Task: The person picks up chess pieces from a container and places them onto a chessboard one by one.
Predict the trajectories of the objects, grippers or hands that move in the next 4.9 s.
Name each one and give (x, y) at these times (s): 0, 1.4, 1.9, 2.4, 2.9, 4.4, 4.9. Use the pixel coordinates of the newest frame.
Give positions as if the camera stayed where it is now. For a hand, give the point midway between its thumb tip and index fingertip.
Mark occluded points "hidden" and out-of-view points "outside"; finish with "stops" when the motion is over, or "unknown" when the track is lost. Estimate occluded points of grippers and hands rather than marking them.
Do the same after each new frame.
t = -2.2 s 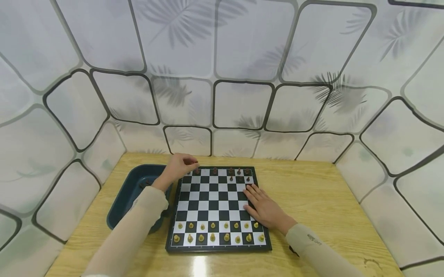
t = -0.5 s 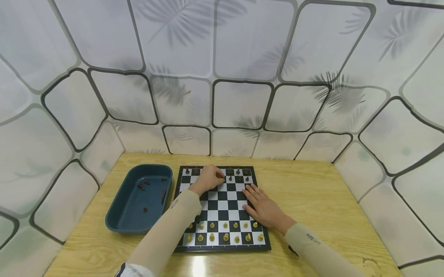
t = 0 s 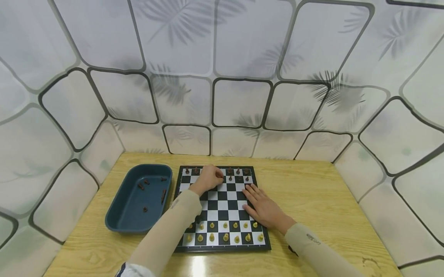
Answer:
dark brown chess pawn: (164, 179) hidden hidden (162, 177) (163, 179) (165, 164) (180, 160)
left hand: (223, 178) (171, 168) (163, 175) (163, 177) (163, 179) (166, 165) (181, 162)

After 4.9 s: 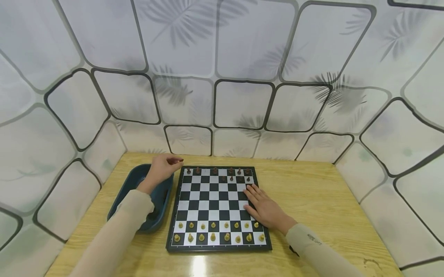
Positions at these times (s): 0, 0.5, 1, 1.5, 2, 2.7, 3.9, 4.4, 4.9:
dark brown chess pawn: (181, 160) (195, 165) (209, 171) (214, 176) stops
left hand: (182, 162) (197, 166) (210, 171) (215, 177) (216, 179) (216, 176) (167, 171) (166, 185) (165, 190)

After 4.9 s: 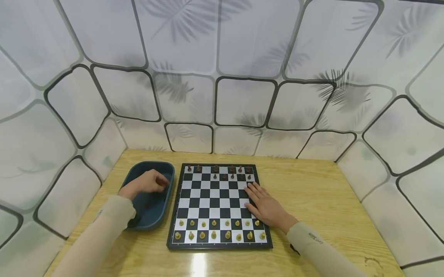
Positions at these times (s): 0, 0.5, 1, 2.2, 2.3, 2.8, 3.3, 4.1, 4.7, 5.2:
tall dark brown chess piece: hidden (165, 188) (165, 187) (167, 165) (168, 164) (183, 159) (202, 157) (222, 159) (224, 164) (224, 168)
left hand: (166, 188) (165, 188) (164, 189) (170, 168) (172, 166) (187, 162) (206, 160) (225, 162) (226, 166) (225, 168)

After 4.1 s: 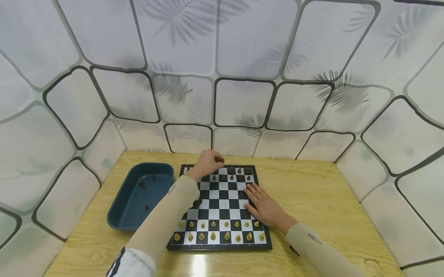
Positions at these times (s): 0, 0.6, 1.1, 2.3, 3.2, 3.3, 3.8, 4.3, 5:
tall dark brown chess piece: (221, 160) (223, 165) (223, 169) stops
left hand: (224, 163) (225, 166) (224, 169) (226, 167) (188, 152) (183, 153) (164, 159) (156, 170) (153, 176)

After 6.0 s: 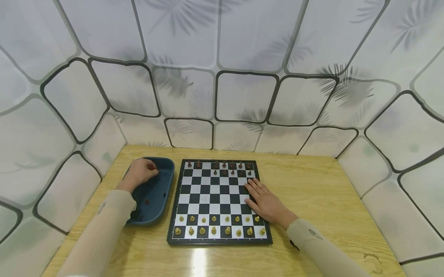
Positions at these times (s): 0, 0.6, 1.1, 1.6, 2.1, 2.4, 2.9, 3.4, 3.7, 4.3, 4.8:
dark brown chess pawn: (156, 168) (164, 155) (181, 152) (194, 156) (203, 161) (205, 167) (207, 171) stops
left hand: (157, 169) (167, 157) (183, 154) (196, 157) (205, 162) (207, 167) (208, 171) (208, 172) (208, 172) (198, 162) (173, 170)

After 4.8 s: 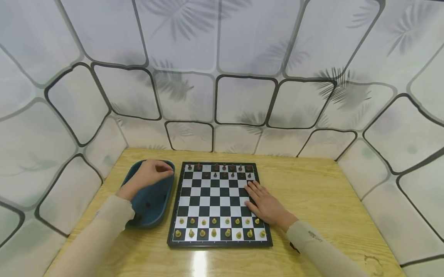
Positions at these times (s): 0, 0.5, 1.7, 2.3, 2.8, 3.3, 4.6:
dark brown chess pawn: (165, 197) (165, 197) (163, 195) (163, 185) (166, 173) (174, 169) (197, 168)
left hand: (174, 172) (168, 190) (165, 198) (165, 187) (169, 176) (177, 171) (198, 170)

